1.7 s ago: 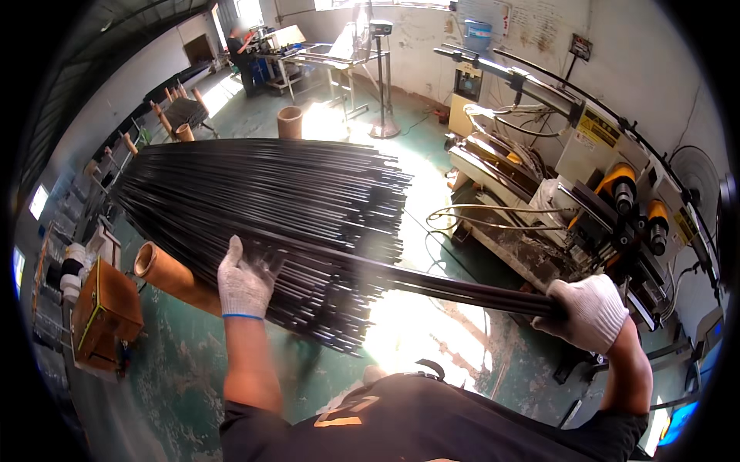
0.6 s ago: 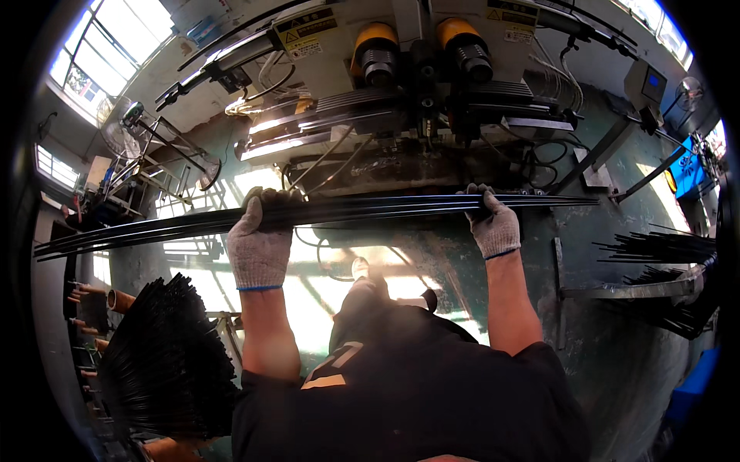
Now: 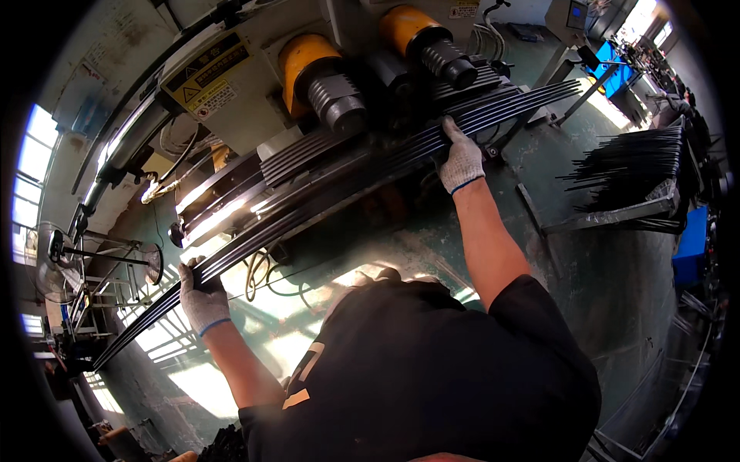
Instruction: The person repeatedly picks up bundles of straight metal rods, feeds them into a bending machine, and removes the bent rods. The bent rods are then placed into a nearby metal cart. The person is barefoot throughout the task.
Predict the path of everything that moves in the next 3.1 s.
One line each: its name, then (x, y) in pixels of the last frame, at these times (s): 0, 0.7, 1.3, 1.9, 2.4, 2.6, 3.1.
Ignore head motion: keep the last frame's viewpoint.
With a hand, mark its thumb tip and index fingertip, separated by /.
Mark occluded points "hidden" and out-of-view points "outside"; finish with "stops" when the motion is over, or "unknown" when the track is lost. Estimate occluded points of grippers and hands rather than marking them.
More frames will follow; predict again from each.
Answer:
bundle of black metal rods: (382, 162) (408, 120) (408, 124) (408, 110) (436, 100) (382, 88) (269, 110)
left hand: (179, 267)/(187, 262) (193, 205)/(202, 195) (214, 188)/(225, 182) (199, 206)/(206, 196) (194, 217)/(202, 202) (149, 260)/(152, 247) (125, 291)/(126, 287)
right hand: (452, 120)/(442, 118) (415, 81)/(409, 85) (418, 94)/(409, 96) (436, 151)/(434, 140) (433, 172)/(436, 174) (442, 213)/(441, 217) (399, 246)/(404, 256)

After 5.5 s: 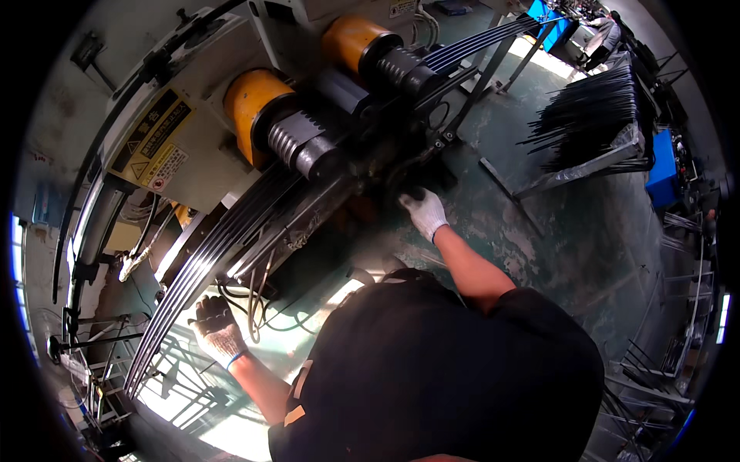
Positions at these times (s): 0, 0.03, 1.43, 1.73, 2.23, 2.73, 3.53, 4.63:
bundle of black metal rods: (364, 125) (364, 125) (352, 132) (348, 132) (345, 134) (343, 135) (346, 134) (353, 141)
left hand: (193, 319)/(201, 300) (185, 320)/(193, 301) outside outside outside outside (139, 18)/(140, 22) outside
right hand: (406, 201)/(407, 197) (399, 186)/(401, 181) (360, 103)/(363, 98) (356, 100)/(357, 101) (357, 101)/(364, 90) (359, 98)/(362, 94) (360, 108)/(357, 107) (359, 111)/(356, 103)

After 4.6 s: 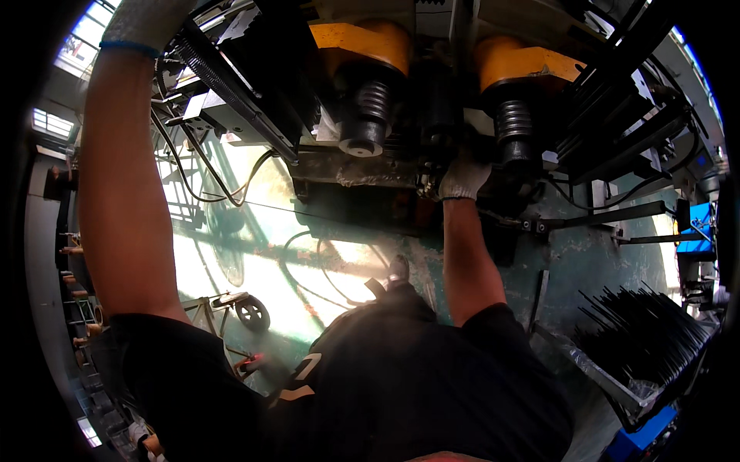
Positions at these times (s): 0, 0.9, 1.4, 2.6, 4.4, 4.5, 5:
bundle of black metal rods: (445, 152) (356, 404) outside outside hidden hidden hidden
left hand: outside outside outside outside (223, 449)/(222, 446) (220, 450)/(220, 446) (167, 440)/(170, 435)
right hand: (466, 134)/(472, 125) (384, 273)/(373, 256) (280, 436)/(273, 426) outside (164, 420)/(168, 421) (163, 424)/(168, 423) (207, 442)/(199, 437)

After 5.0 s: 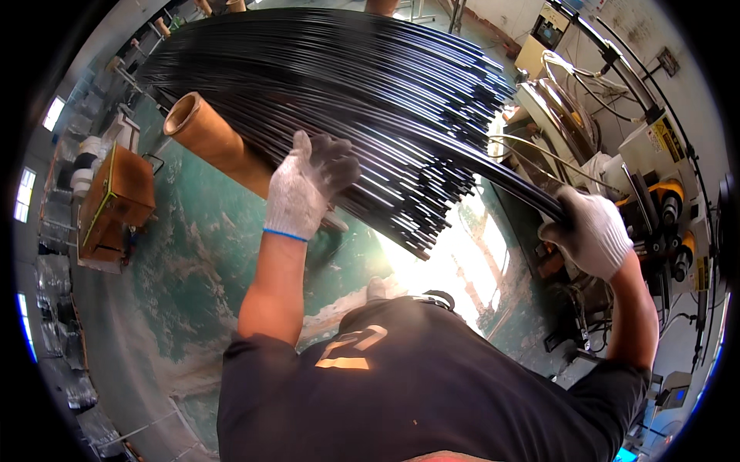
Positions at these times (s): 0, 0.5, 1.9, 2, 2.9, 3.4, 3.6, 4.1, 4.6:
bundle of black metal rods: (347, 110) (551, 240) (652, 234) (654, 238) (654, 252) (660, 252) (656, 257) (674, 233) (675, 242)
left hand: (298, 133)/(325, 139) (483, 156)/(497, 163) (607, 120)/(609, 124) (611, 130)/(611, 132) (606, 125)/(606, 128) (604, 120)/(605, 124) (613, 135)/(612, 140) (576, 84)/(581, 88) (494, 20)/(496, 26)
right hand: (552, 230)/(567, 216) (618, 322)/(625, 319) (659, 265)/(660, 263) (655, 259)/(662, 258) (656, 260)/(653, 258) (648, 278)/(649, 275) (643, 283)/(641, 276) (615, 278)/(609, 285) (579, 262)/(577, 262)

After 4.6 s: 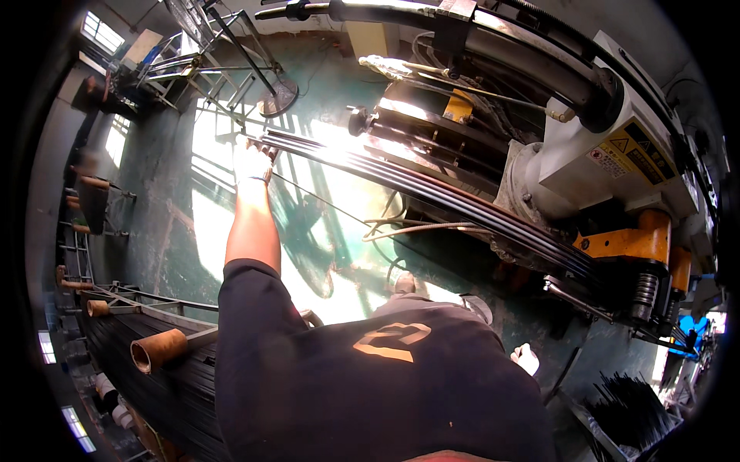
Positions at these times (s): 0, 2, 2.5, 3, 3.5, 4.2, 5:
bundle of black metal rods: (653, 310) (638, 309) (645, 310) (645, 310) (645, 310) (649, 307) (660, 326)
left hand: (242, 137)/(255, 131) (254, 132)/(265, 123) (290, 177)/(308, 174) (443, 238)/(451, 241) (442, 244)/(452, 244) (485, 206)/(476, 192) unknown
right hand: (526, 344)/(523, 349) (513, 340)/(511, 344) (523, 319)/(524, 323) (558, 324)/(557, 323) (549, 353)/(545, 353) (652, 303)/(647, 292) (653, 289)/(648, 282)

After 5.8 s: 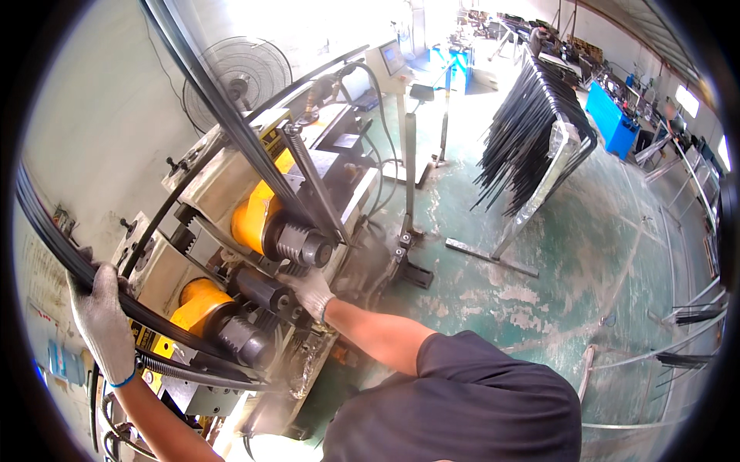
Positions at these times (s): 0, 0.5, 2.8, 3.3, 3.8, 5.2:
bundle of black metal rods: (291, 295) (291, 298) (293, 312) (362, 332) (531, 439) hidden
left hand: (103, 268)/(94, 253) (103, 266)/(97, 257) (93, 290)/(91, 282) outside unknown
right hand: (282, 274)/(287, 267) (284, 276)/(287, 271) (294, 287)/(286, 290) (348, 305)/(338, 292) (368, 434)/(367, 436) unknown

